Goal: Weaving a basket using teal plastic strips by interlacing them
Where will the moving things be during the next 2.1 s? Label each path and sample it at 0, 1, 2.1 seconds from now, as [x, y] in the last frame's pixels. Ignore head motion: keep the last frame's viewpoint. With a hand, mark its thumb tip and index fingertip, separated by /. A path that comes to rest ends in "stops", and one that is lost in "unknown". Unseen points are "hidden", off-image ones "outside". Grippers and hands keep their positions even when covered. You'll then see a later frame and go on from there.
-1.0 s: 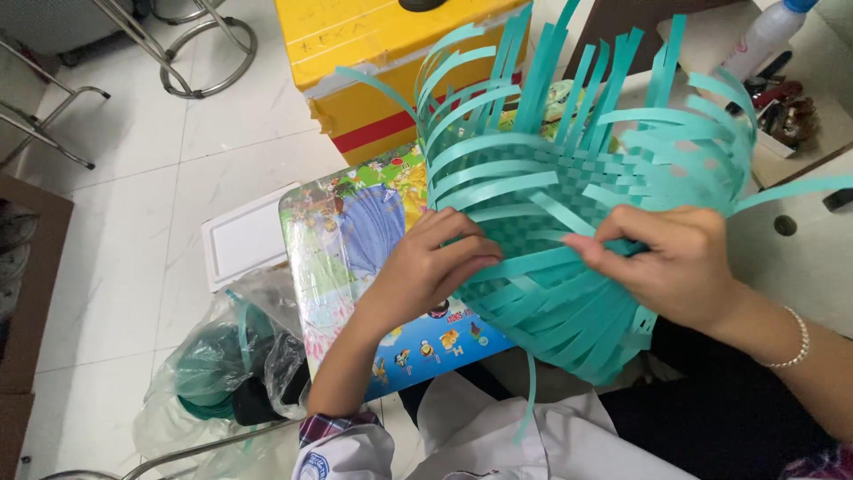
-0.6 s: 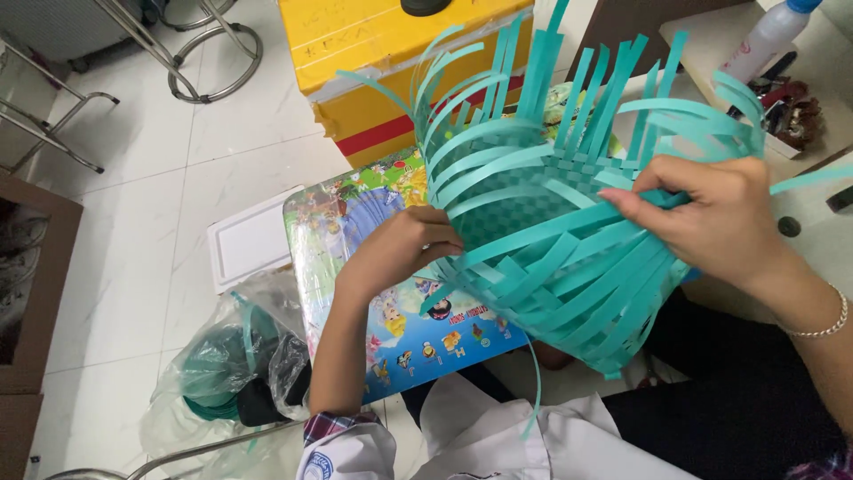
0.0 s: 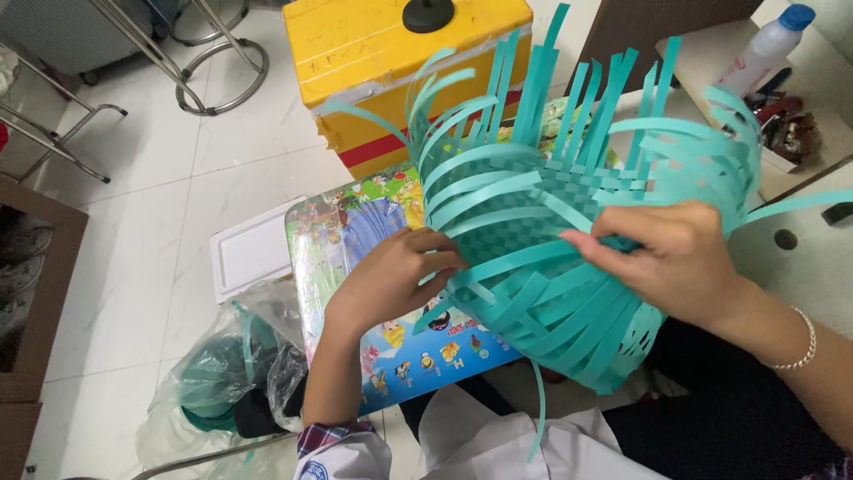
left hand: [452, 269]/[466, 268] [531, 366]/[524, 349] [511, 321]/[529, 302]
right hand: [566, 244]/[609, 253] [520, 366]/[564, 364] [593, 467]/[569, 438]

